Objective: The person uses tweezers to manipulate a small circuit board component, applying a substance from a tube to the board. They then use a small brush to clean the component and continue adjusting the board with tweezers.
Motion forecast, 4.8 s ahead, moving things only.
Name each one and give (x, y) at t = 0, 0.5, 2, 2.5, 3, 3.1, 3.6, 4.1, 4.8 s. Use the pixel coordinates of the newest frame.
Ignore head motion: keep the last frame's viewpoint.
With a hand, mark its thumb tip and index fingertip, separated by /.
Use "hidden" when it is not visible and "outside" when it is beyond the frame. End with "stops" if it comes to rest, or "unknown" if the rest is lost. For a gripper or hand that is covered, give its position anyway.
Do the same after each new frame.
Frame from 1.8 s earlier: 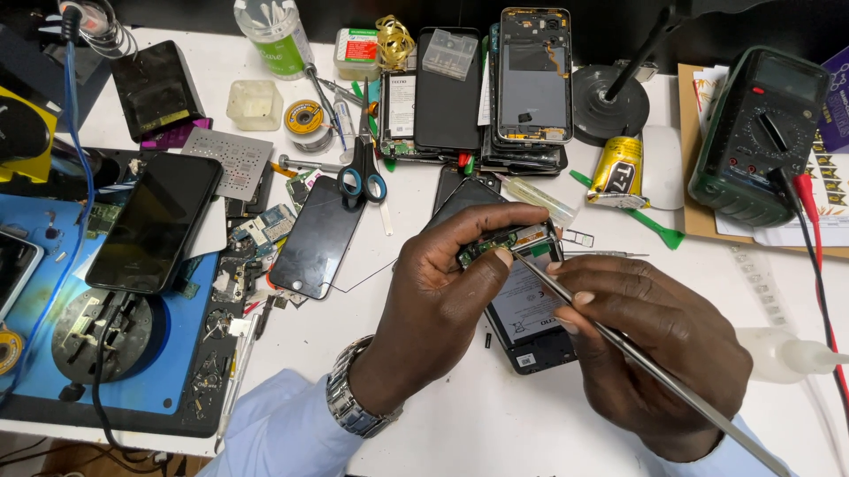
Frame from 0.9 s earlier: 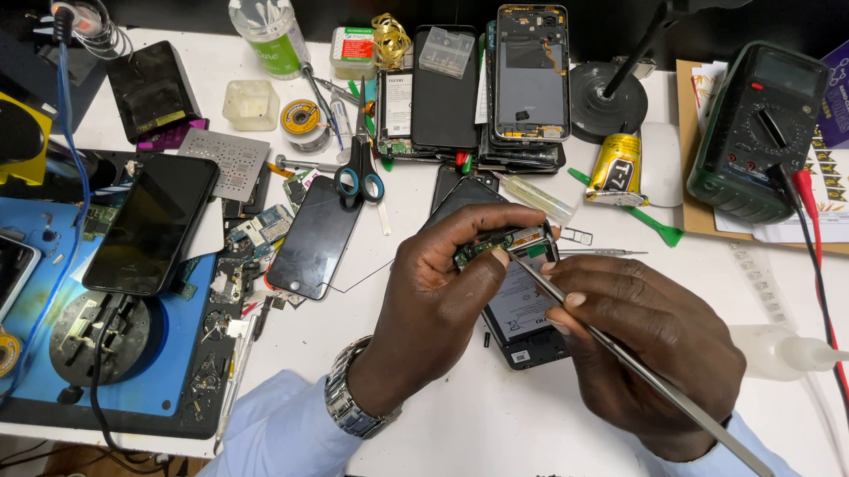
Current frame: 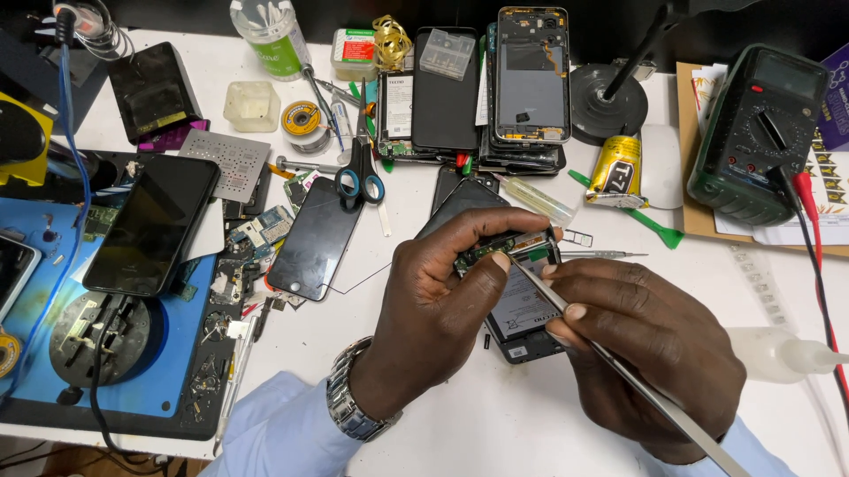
opened Tecno phone with exposed battery: (521, 298) (527, 298) (492, 302) (494, 303) (487, 304) (488, 303) (489, 305) (487, 297) (486, 290)
long metal tweezers: (631, 376) (689, 338) (700, 255) (709, 253) (701, 263) (701, 263) (699, 268) (677, 355) (652, 348)
left hand: (501, 260)/(541, 225) (502, 235)/(488, 192) (520, 252)/(512, 206) (534, 261)/(503, 210) (536, 265)/(499, 225) (536, 265)/(498, 226) (540, 265)/(498, 230) (533, 261)/(492, 235) (527, 268)/(496, 238)
right hand: (558, 328)/(573, 316) (604, 291)/(625, 275) (643, 250)/(632, 247) (642, 247)/(642, 244) (648, 256)/(650, 244) (644, 253)/(650, 243) (650, 260)/(655, 247) (590, 305)/(613, 297) (565, 302)/(589, 299)

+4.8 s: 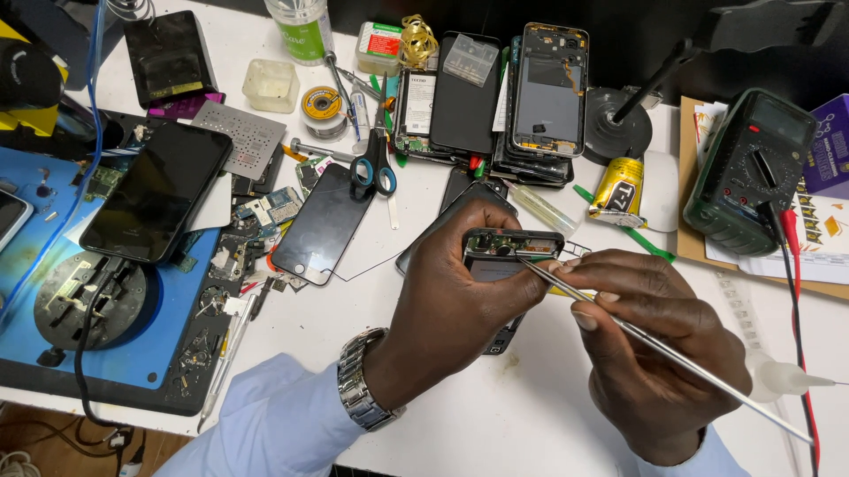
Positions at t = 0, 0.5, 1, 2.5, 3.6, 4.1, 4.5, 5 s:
opened Tecno phone with exposed battery: (504, 286) (505, 286) (512, 301) (506, 278) (512, 308) (512, 309) (452, 239) (473, 270)
long metal tweezers: (666, 350) (671, 344) (687, 307) (625, 378) (677, 339) (669, 293) (596, 366) (510, 414)
left hand: (546, 268)/(518, 237) (548, 271)/(517, 257) (564, 277)/(525, 252) (555, 269)/(548, 248) (545, 250)/(545, 235) (550, 255)/(547, 236) (445, 161)/(440, 155) (465, 185)/(458, 176)
right hand: (583, 302)/(608, 300) (585, 305)/(613, 297) (618, 286)/(635, 286) (572, 328)/(594, 331) (606, 277)/(633, 243) (589, 269)/(616, 237) (560, 284)/(552, 269) (528, 397)/(530, 376)

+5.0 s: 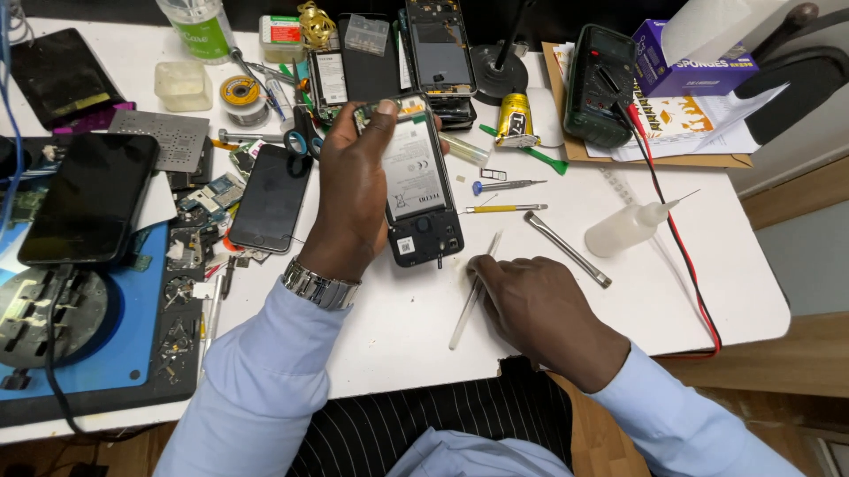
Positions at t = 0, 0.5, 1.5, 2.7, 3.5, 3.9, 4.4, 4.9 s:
opened Tecno phone with exposed battery: (414, 180) (444, 222) (473, 303) (407, 356) (402, 358) stops
dark blue smartphone with black screen: (393, 182) (393, 182) (393, 182) (385, 195) (394, 76) (387, 28) (399, 62) (405, 30)
small black plastic board cover: hidden hidden hidden hidden hidden hidden (403, 127) (386, 206)
left hand: (390, 105)/(383, 108) (445, 158)/(456, 146) (486, 230)/(484, 245) (404, 295)/(414, 313) (407, 287)/(359, 322) (407, 290)/(358, 327) (408, 291)/(364, 329) (405, 288)/(358, 325)
right hand: (486, 290)/(483, 275) (554, 211)/(535, 194) (520, 218)/(519, 226) (427, 213)/(372, 182) (407, 120)/(369, 45) (404, 54)/(378, 19) (396, 64)/(366, 70) (399, 48)/(382, 2)

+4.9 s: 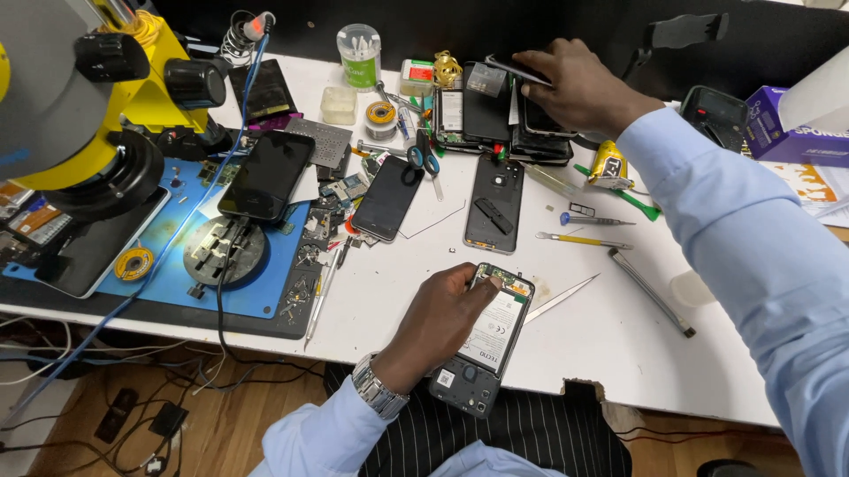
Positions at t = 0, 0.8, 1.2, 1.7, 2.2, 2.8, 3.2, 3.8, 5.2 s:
opened Tecno phone with exposed battery: (486, 339) (490, 323) (496, 321) (530, 276) (541, 196) (548, 212) (556, 212) (554, 216) (558, 225)
long metal tweezers: (560, 298) (560, 298) (560, 298) (560, 298) (541, 312) (687, 171) (685, 169) (661, 176) (667, 175)
dark blue smartphone with black screen: (528, 74) (429, 96) stops
small black plastic board cover: (494, 215) (494, 215) (496, 207) (555, 204) (574, 120) (573, 139) (583, 139) (584, 147) (588, 151)
left hand: (500, 277)/(456, 300) (493, 280)/(498, 292) (497, 280)/(508, 281) (537, 202)/(538, 192) (547, 124)/(554, 126) (554, 143)/(563, 148) (563, 146)/(572, 151) (565, 152)/(574, 156) (561, 155)/(581, 156)
right hand: (524, 87)/(515, 51) (503, 205)/(514, 205) (512, 217)/(515, 214) (567, 215)/(557, 201) (573, 293)/(576, 297) (653, 159)/(652, 162) (654, 156)/(652, 161) (633, 165)/(631, 169) (640, 160)/(634, 168)

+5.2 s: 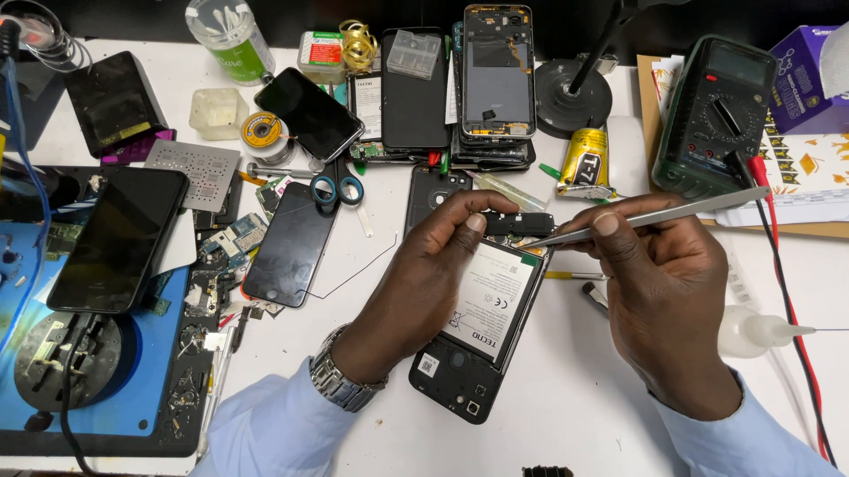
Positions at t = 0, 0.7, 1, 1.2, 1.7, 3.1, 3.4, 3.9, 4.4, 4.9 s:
long metal tweezers: (647, 219) (662, 220) (657, 220) (659, 224) (662, 232) (653, 222) (652, 220) (704, 225) (577, 232) (583, 223)
small black plastic board cover: (517, 224) (515, 229) (513, 232) (512, 233) (512, 238) (511, 241) (511, 241) (506, 233) (515, 240) (518, 234)
left hand: (484, 216)/(517, 211) (479, 218)/(505, 218) (480, 219)/(509, 216) (479, 219)/(506, 220) (485, 223)/(505, 222) (496, 230)/(508, 225) (495, 230)/(507, 225) (479, 218)/(489, 212) (483, 223)/(498, 217) (489, 220)/(510, 239)
right hand: (603, 216)/(598, 219) (607, 216)/(608, 219) (599, 215)/(601, 223) (599, 219)/(603, 224) (596, 226)/(600, 235) (598, 218)/(601, 223) (598, 218)/(603, 222) (660, 211)/(651, 217) (540, 259)/(531, 237) (548, 251)/(536, 234)

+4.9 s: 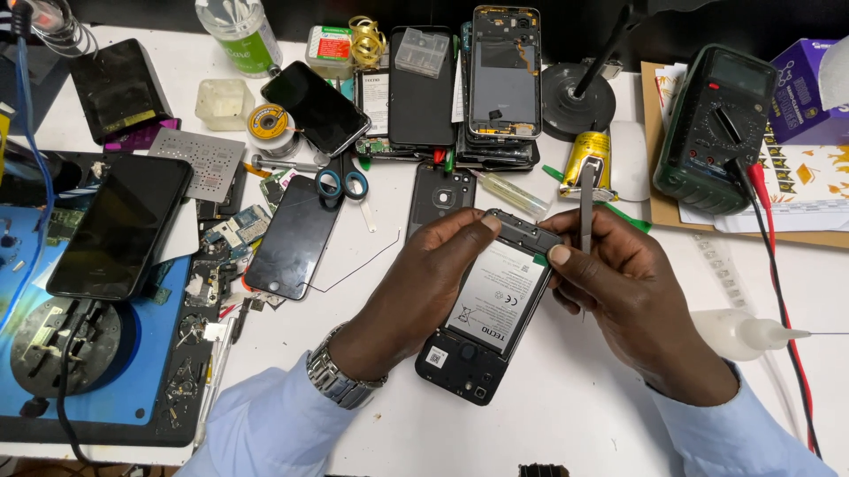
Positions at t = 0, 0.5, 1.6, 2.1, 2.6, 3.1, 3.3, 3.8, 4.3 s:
opened Tecno phone with exposed battery: (490, 309) (489, 307) (483, 318) (480, 319) (480, 313) (502, 308) (514, 313) (518, 323) (461, 321)
long metal tweezers: (586, 225) (573, 229) (570, 232) (686, 279) (655, 269) (636, 254) (646, 272) (660, 273) (615, 271)
small black plastic board cover: (524, 233) (521, 239) (505, 237) (486, 232) (484, 228) (509, 256) (526, 272) (535, 266) (465, 238)
left hand: (496, 218)/(516, 237) (509, 236)/(532, 245) (497, 228)/(517, 219) (504, 231)/(504, 231) (496, 226)/(492, 232) (517, 264)/(511, 259) (529, 283)/(525, 273) (514, 263)/(540, 265) (484, 236)/(517, 217)
right hand: (553, 251)/(541, 233) (547, 252)/(542, 252) (536, 258)/(515, 243) (732, 245)/(648, 259) (626, 257)/(609, 249) (587, 271)/(607, 235) (570, 286)/(622, 259) (579, 281)/(636, 253) (564, 249)/(589, 234)

